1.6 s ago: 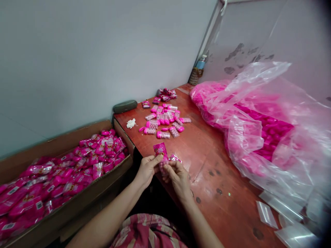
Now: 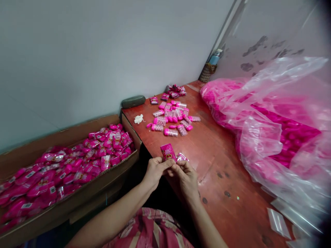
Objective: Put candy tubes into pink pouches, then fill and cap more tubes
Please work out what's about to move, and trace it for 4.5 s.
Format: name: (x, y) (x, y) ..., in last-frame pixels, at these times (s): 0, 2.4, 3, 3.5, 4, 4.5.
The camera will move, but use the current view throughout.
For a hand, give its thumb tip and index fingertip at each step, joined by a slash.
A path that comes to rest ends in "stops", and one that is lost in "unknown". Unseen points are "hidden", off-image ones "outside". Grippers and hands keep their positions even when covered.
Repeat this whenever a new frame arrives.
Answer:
pink printed pouch: hidden (158, 148) (164, 149) (170, 147) (169, 147) (152, 145)
left hand: (175, 160)/(174, 164) (157, 144)/(157, 146) (163, 145)/(163, 149) (174, 154)/(172, 156) (173, 153)/(173, 159) (157, 151)/(158, 152)

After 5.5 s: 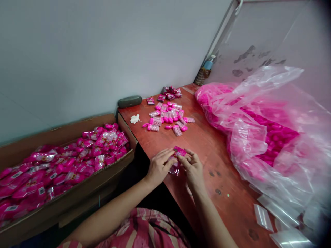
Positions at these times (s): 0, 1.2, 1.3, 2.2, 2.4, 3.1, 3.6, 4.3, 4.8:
pink printed pouch: (179, 153) (168, 154) (170, 158) hidden hidden (174, 163) (172, 155) (182, 158) hidden
candy tube with pink cap: hidden hidden (171, 152) (177, 162) (180, 163) (176, 154) (183, 168) (197, 167) (206, 167)
left hand: (175, 160)/(175, 151) (172, 158)/(173, 157) (174, 162)/(173, 163) (178, 170)/(177, 176) (180, 171)/(181, 176) (178, 159)/(180, 161) (170, 154)/(172, 158) (181, 162)/(182, 167) unknown

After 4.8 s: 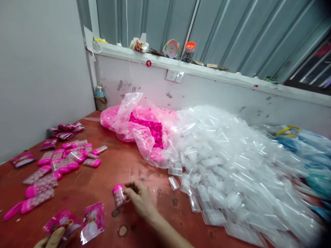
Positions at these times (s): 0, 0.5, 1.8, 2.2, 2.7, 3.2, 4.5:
candy tube with pink cap: (119, 195) (117, 197) (109, 213) (113, 213) outside outside (123, 190)
right hand: (125, 189)/(123, 188) (126, 187)/(123, 186) (111, 217)/(117, 210) (110, 216)/(117, 211) outside outside (124, 180)/(122, 185)

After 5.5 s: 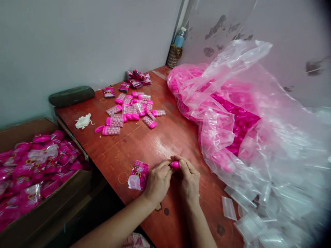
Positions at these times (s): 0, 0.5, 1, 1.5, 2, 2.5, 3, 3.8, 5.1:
pink printed pouch: hidden hidden (175, 186) (178, 187) (176, 171) (176, 163) (171, 176) (142, 164) (153, 162)
candy tube with pink cap: (175, 166) (178, 166) (181, 174) (183, 172) (200, 167) (184, 178) (188, 185) (179, 183) (154, 182)
left hand: (170, 169)/(176, 173) (176, 171)/(176, 179) (180, 178)/(174, 184) (181, 178)/(178, 181) (175, 166)/(177, 168) (174, 163)/(176, 166) (172, 177)/(170, 179) (138, 162)/(140, 163) (156, 170)/(154, 177)
right hand: (181, 161)/(176, 157) (193, 162)/(180, 157) (177, 187)/(185, 162) (195, 174)/(183, 158) (211, 156)/(202, 154) (188, 171)/(186, 161) (199, 171)/(198, 163) (174, 183)/(173, 184) (150, 180)/(150, 184)

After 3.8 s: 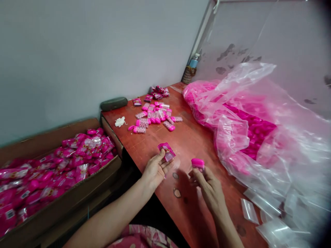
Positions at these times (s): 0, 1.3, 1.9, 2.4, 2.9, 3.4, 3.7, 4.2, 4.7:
pink printed pouch: (167, 152) (176, 151) (178, 151) (120, 138) hidden hidden hidden hidden hidden
candy tube with pink cap: (198, 167) (177, 164) (180, 160) hidden hidden hidden hidden hidden hidden
pink printed pouch: (162, 161) (162, 161) (162, 161) (162, 161) (162, 165) (163, 153) (158, 151) (144, 151) (145, 148)
candy tube with pink cap: hidden hidden hidden hidden hidden hidden (166, 123) (177, 133) (178, 134)
left hand: (163, 150)/(165, 152) (179, 154)/(177, 162) (182, 157)/(180, 162) (129, 147)/(136, 142) (160, 165)/(163, 159) (161, 153)/(165, 157) (156, 148)/(158, 153) (144, 147)/(149, 150) (144, 145)/(145, 148)
right hand: (193, 169)/(192, 172) (174, 164)/(172, 170) (182, 165)/(183, 162) (185, 158)/(185, 160) (174, 163)/(174, 165) (164, 151)/(169, 145) (170, 130)/(165, 127) (175, 131)/(173, 130) (177, 136)/(179, 141)

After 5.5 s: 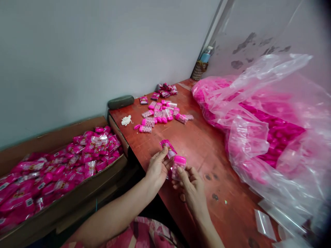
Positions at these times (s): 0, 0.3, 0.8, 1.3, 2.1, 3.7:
pink printed pouch: (169, 148) (171, 148) (177, 151) (177, 152) (171, 155) hidden
candy tube with pink cap: (178, 169) (178, 168) (177, 169) (178, 171) (173, 164) hidden
bunch of pink-capped candy tubes: (161, 114) (161, 114) (161, 114) (161, 114) (161, 114) (183, 141)
left hand: (168, 148)/(167, 150) (170, 147)/(171, 152) (176, 152)/(176, 157) (182, 159)/(180, 164) (173, 161)/(174, 167) (185, 143)/(179, 121)

